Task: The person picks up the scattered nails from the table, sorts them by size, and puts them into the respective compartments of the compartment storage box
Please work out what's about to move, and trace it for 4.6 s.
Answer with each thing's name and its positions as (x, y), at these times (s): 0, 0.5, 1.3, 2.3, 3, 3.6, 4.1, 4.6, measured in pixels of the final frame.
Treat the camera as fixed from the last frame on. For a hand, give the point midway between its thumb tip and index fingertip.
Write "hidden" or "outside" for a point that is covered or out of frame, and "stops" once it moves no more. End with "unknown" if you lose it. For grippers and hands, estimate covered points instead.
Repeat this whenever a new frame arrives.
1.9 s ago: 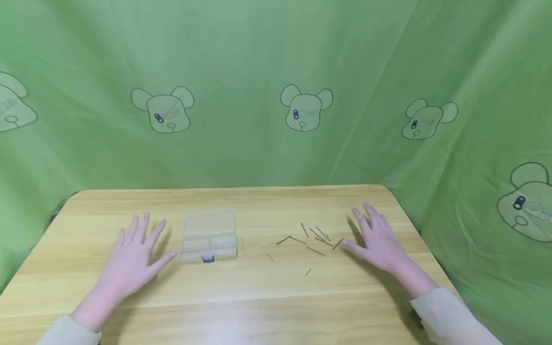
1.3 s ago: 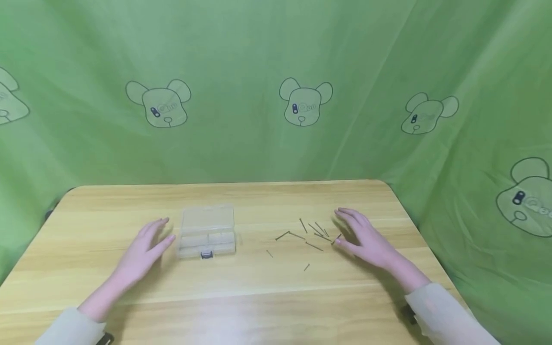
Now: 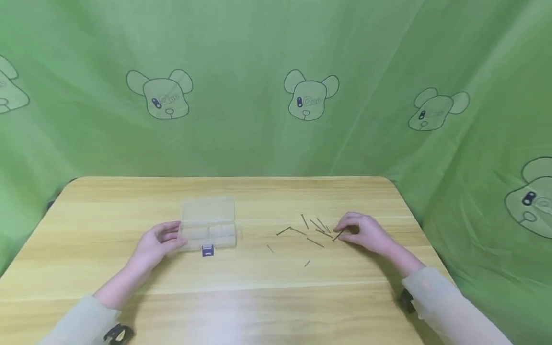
long dark nail: (338, 235) (336, 235) (321, 223) (260, 212) (226, 220) (220, 226) (221, 228) (223, 230)
right hand: (349, 233) (349, 234) (335, 224) (275, 213) (242, 219) (236, 224) stops

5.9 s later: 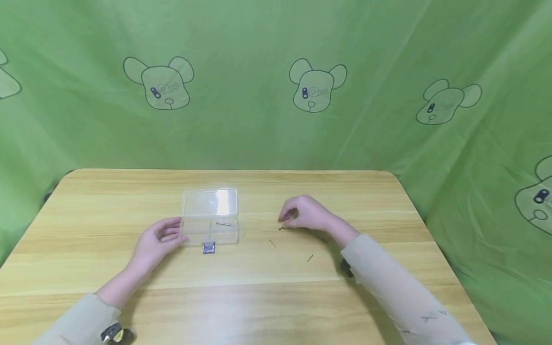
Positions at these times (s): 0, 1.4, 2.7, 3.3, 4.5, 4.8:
long dark nail: (284, 227) (279, 223) (224, 220) (221, 224) (228, 226) (228, 226)
right hand: (294, 222) (293, 222) (239, 220) (235, 221) (260, 210) (277, 208)

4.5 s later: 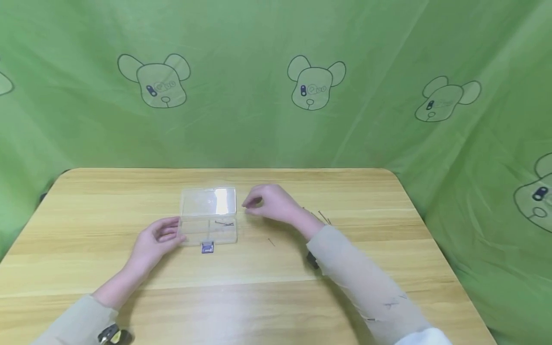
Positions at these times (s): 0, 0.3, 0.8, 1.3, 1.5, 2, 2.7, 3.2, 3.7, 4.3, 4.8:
long dark nail: hidden hidden (299, 225) (299, 225) (299, 225) (298, 225) (295, 222) (274, 213) (245, 209) (222, 216) (218, 222)
right hand: (259, 208) (276, 207) (299, 212) (308, 222) (310, 223) (311, 224) (307, 223) (287, 215) (259, 210) (237, 216) (232, 221)

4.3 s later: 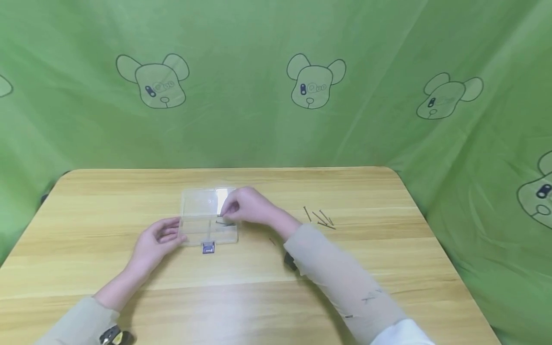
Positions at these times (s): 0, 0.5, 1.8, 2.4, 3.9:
right hand: (238, 216) (233, 220) (256, 206) (280, 200) (319, 206)

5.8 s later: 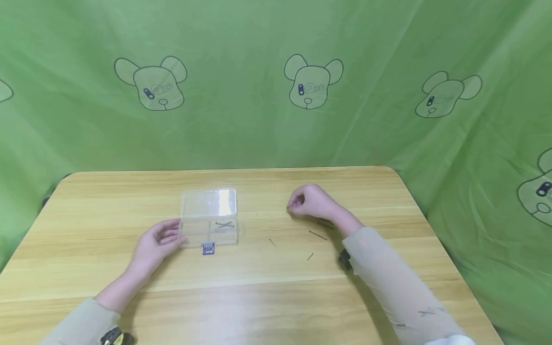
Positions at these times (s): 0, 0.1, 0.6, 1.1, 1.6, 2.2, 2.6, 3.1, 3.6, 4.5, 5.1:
long dark nail: (290, 210) (285, 209) (257, 204) (234, 209) (221, 218) (216, 223) (216, 224) (220, 224) stops
right hand: (303, 209) (298, 208) (272, 205) (249, 209) (235, 217) (231, 222) (231, 223) (231, 222) (244, 212) (288, 200) (317, 199)

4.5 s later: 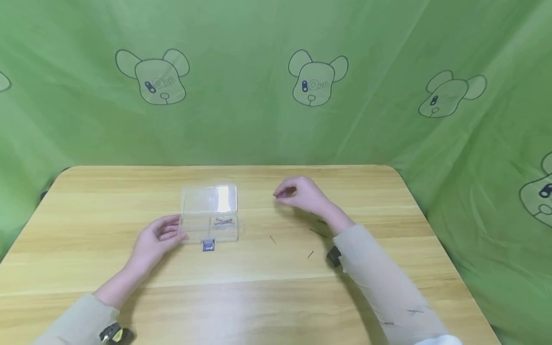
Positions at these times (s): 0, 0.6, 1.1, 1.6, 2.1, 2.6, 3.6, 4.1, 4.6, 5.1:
long dark nail: (325, 214) (325, 214) (325, 214) (325, 213) (324, 213) (322, 210) (274, 198) (248, 203) (230, 210) (220, 214)
right hand: (290, 198) (319, 197) (335, 204) (337, 212) (336, 213) (333, 210) (288, 200) (261, 205) (244, 211) (234, 215)

